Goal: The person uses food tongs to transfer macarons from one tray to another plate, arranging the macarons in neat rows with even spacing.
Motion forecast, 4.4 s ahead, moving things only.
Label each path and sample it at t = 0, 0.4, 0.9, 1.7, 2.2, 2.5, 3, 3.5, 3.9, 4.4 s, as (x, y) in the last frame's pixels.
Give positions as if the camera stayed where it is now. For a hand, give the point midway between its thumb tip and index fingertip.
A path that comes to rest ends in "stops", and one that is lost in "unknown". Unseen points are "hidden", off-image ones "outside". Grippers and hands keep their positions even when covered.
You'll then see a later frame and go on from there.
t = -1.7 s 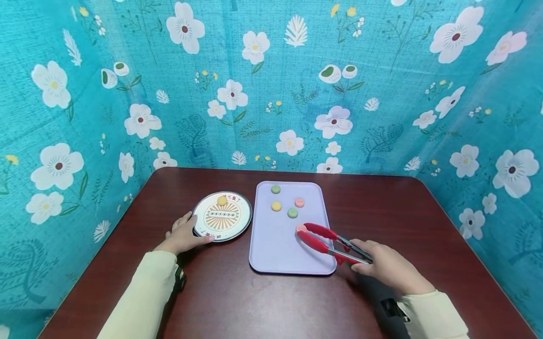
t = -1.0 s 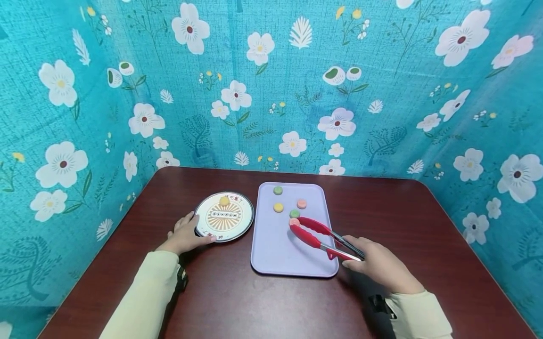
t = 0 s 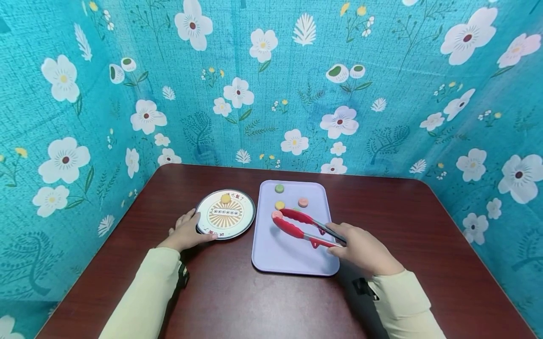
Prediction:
red-tipped metal tongs: (312, 230) (306, 223) (299, 216) (289, 206) (285, 203) (281, 200) (277, 198) (272, 199) (269, 200) (267, 201)
pink macaron: (277, 215) (270, 209) (264, 202) (255, 194) (253, 190) (250, 189) (247, 188) (243, 190) (242, 191) (241, 194)
right hand: (332, 240) (325, 234) (317, 225) (306, 214) (302, 209) (298, 207) (294, 205) (288, 206) stops

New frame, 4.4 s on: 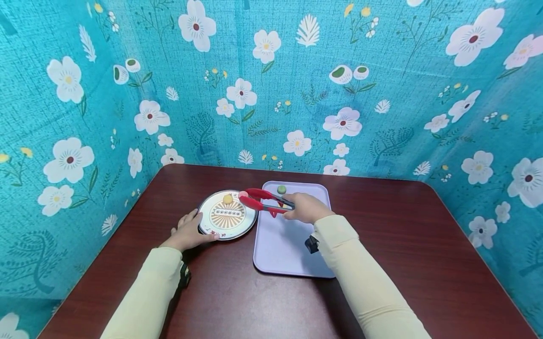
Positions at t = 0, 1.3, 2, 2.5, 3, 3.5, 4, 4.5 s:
right hand: (286, 208) (283, 211) (280, 210) stops

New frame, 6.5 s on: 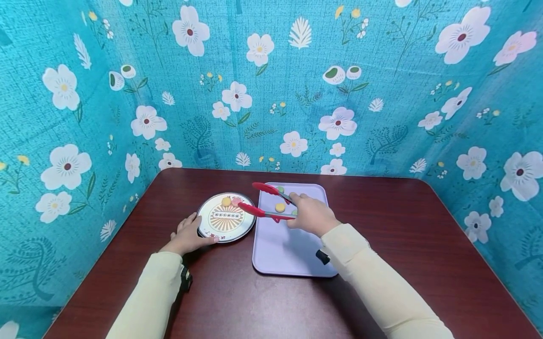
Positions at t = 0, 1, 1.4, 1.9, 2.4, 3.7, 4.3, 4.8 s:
red-tipped metal tongs: (273, 204) (291, 205) (299, 207) (303, 212) (309, 217) (319, 225) stops
right hand: (293, 211) (311, 213) (319, 215) (323, 222) (329, 226) (340, 235) stops

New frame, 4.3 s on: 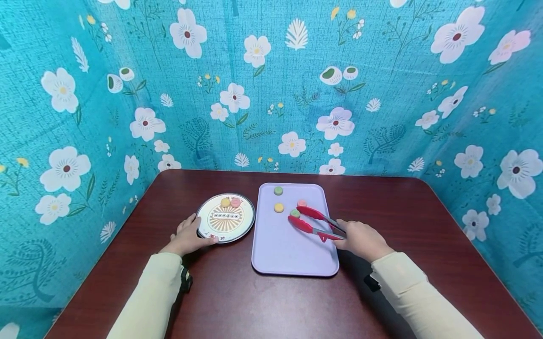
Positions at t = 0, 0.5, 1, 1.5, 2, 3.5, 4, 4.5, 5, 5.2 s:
red-tipped metal tongs: (320, 225) (321, 225) (321, 226) (322, 226) (322, 225) (313, 211) (304, 211) (293, 206) (285, 207) (282, 206)
green macaron: (294, 214) (294, 214) (295, 214) (295, 214) (294, 211) (285, 197) (274, 197) (263, 193) (255, 194) (253, 194)
right hand: (340, 235) (341, 237) (342, 237) (342, 238) (342, 236) (334, 221) (323, 220) (311, 217) (303, 215) (300, 215)

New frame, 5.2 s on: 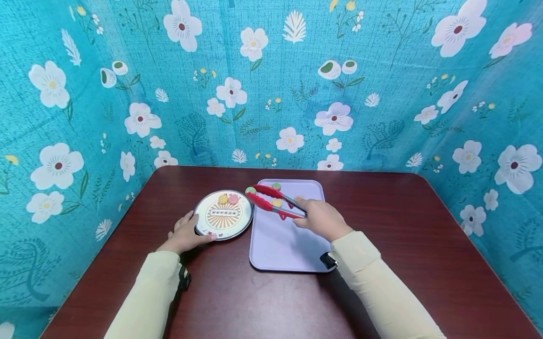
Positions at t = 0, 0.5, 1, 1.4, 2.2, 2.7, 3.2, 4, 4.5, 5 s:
red-tipped metal tongs: (280, 203) (277, 205) (272, 205) (269, 204) (261, 207) (257, 209) (254, 209) (248, 212) stops
green macaron: (250, 191) (248, 193) (244, 193) (241, 193) (234, 197) (230, 198) (227, 200) (222, 203) stops
right hand: (298, 211) (295, 213) (291, 213) (288, 213) (278, 213) (274, 216) (270, 217) (265, 219) (262, 220) (261, 221)

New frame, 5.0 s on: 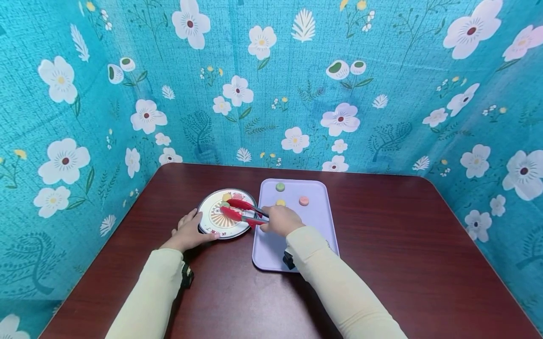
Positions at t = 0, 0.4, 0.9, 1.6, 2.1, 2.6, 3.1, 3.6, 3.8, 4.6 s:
red-tipped metal tongs: (249, 214) (248, 214) (248, 214) (250, 211) (252, 210) (259, 212) (270, 214) (281, 214) (284, 212) (298, 215)
right hand: (265, 221) (264, 220) (264, 220) (268, 221) (271, 217) (279, 219) (289, 221) (300, 222) (302, 221) (316, 224)

